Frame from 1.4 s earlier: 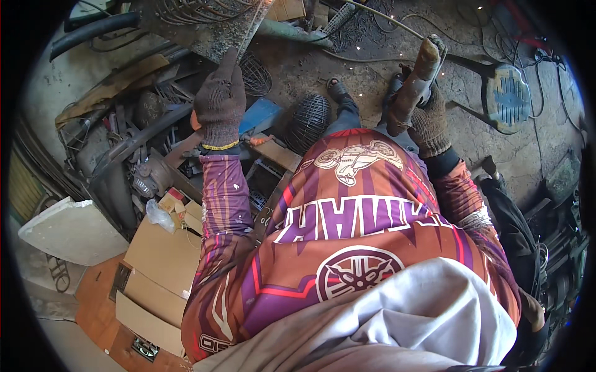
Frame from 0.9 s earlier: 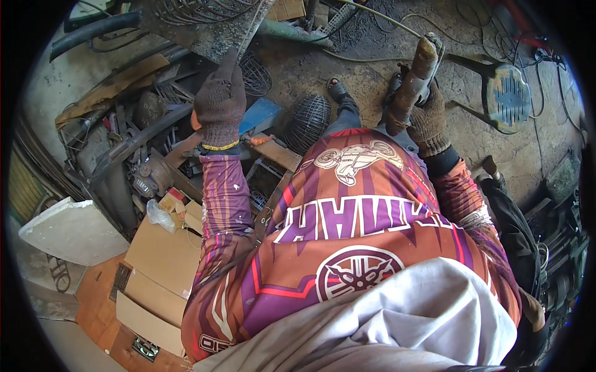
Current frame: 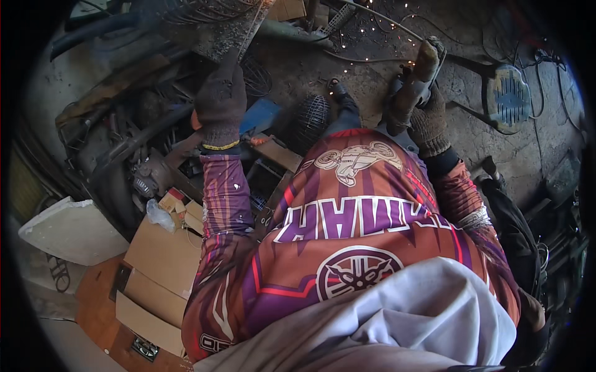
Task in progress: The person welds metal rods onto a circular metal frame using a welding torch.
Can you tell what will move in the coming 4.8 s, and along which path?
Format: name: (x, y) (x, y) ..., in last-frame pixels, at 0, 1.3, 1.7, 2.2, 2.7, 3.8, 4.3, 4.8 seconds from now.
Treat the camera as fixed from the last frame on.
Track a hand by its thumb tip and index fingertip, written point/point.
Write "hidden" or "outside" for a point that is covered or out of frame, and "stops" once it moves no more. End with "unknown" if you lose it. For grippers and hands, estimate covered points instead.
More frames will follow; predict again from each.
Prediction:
welding electrode holder with electrode: (418, 82) (441, 91) (447, 73) (457, 92) (464, 111) (443, 84) (417, 83) (402, 84)
round metal wire cage frame: (203, 10) (203, 10) (203, 10) (203, 10) (203, 10) (130, 69) (152, 78) (160, 73)
short metal rod: (250, 33) (249, 36) (167, 52) (166, 16) hidden hidden hidden hidden
left hand: (240, 67)/(234, 52) (239, 76)/(234, 64) (197, 80)/(192, 70) (175, 33)/(172, 32) outside (99, 78)/(105, 68) (120, 112)/(135, 87) (129, 107)/(148, 84)
right hand: (398, 97)/(407, 75) (413, 96)/(420, 85) (419, 81)/(431, 70) (424, 98)/(442, 81) (426, 109)/(445, 90) (413, 87)/(426, 70) (382, 92)/(398, 73) (366, 90)/(376, 70)

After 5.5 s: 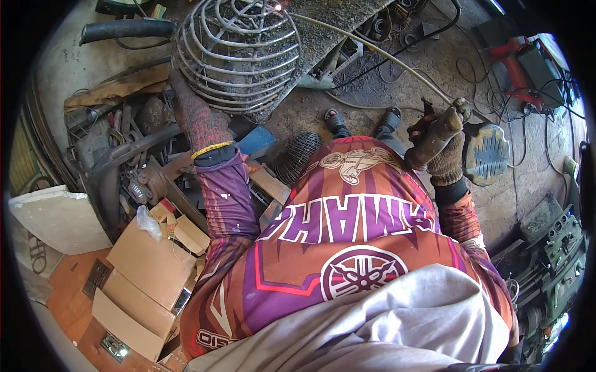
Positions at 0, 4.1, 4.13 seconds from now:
welding electrode holder with electrode: (438, 135) (435, 147) (435, 147)
left hand: (173, 73)/(190, 68) (193, 61)/(181, 57) (194, 59)/(181, 56)
right hand: (418, 130)/(422, 119) (426, 139)/(428, 124) (430, 137)/(427, 124)

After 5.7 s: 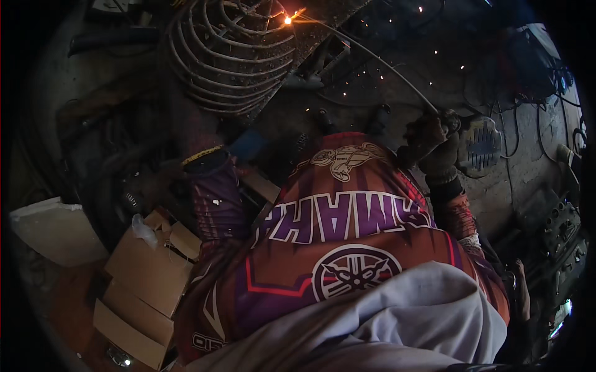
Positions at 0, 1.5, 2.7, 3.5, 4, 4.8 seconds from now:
left hand: (175, 65)/(174, 59) (165, 71)/(170, 64) (160, 76)/(176, 74) (210, 74)/(175, 57) (161, 80)/(172, 74) (163, 73)/(177, 64)
right hand: (422, 126)/(420, 113) (430, 124)/(421, 113) (413, 138)/(413, 111) (427, 127)/(419, 115) (404, 140)/(413, 113) (418, 128)/(420, 119)

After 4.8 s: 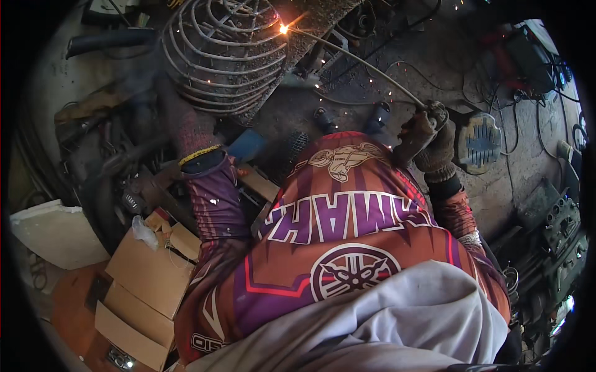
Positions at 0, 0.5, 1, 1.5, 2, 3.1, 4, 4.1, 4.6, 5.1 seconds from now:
left hand: (162, 71)/(175, 63) (159, 73)/(172, 75) (165, 77)/(175, 75) (157, 74)/(173, 71) (159, 75)/(181, 67) (162, 66)/(174, 59) (158, 76)/(176, 76) (160, 74)/(176, 70) (159, 78)/(172, 76) (155, 79)/(172, 80)
right hand: (415, 123)/(417, 114) (406, 126)/(418, 107) (411, 128)/(419, 112) (409, 126)/(417, 114) (403, 134)/(413, 109) (410, 133)/(416, 111) (403, 136)/(413, 109) stops

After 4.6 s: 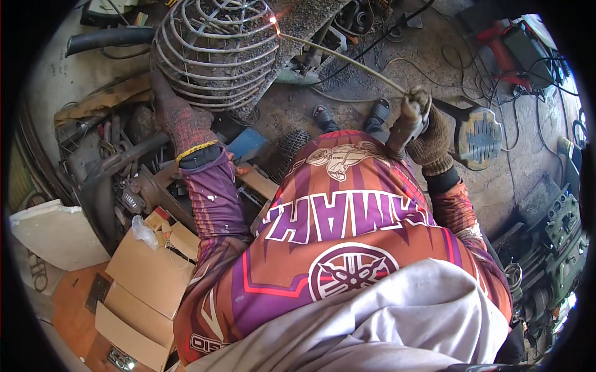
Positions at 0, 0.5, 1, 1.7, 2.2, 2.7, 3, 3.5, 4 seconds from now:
welding electrode holder with electrode: (408, 122) (401, 125) (427, 115) (417, 114) (405, 110) (405, 106) (414, 111) (408, 108) (405, 106)
left hand: (153, 76)/(167, 74) (149, 77)/(166, 78) (158, 75)/(167, 70) (150, 75)/(169, 67) (151, 77)/(171, 74) (167, 73)/(180, 63) (174, 70)/(173, 63) (154, 69)/(170, 64) (155, 72)/(171, 68)
right hand: (396, 127)/(405, 100) (394, 129)/(403, 101) (416, 109)/(423, 98) (402, 122)/(413, 97) (394, 117)/(405, 89) (391, 109)/(403, 84) (400, 113)/(410, 87) (394, 117)/(406, 92) (393, 115)/(406, 89)

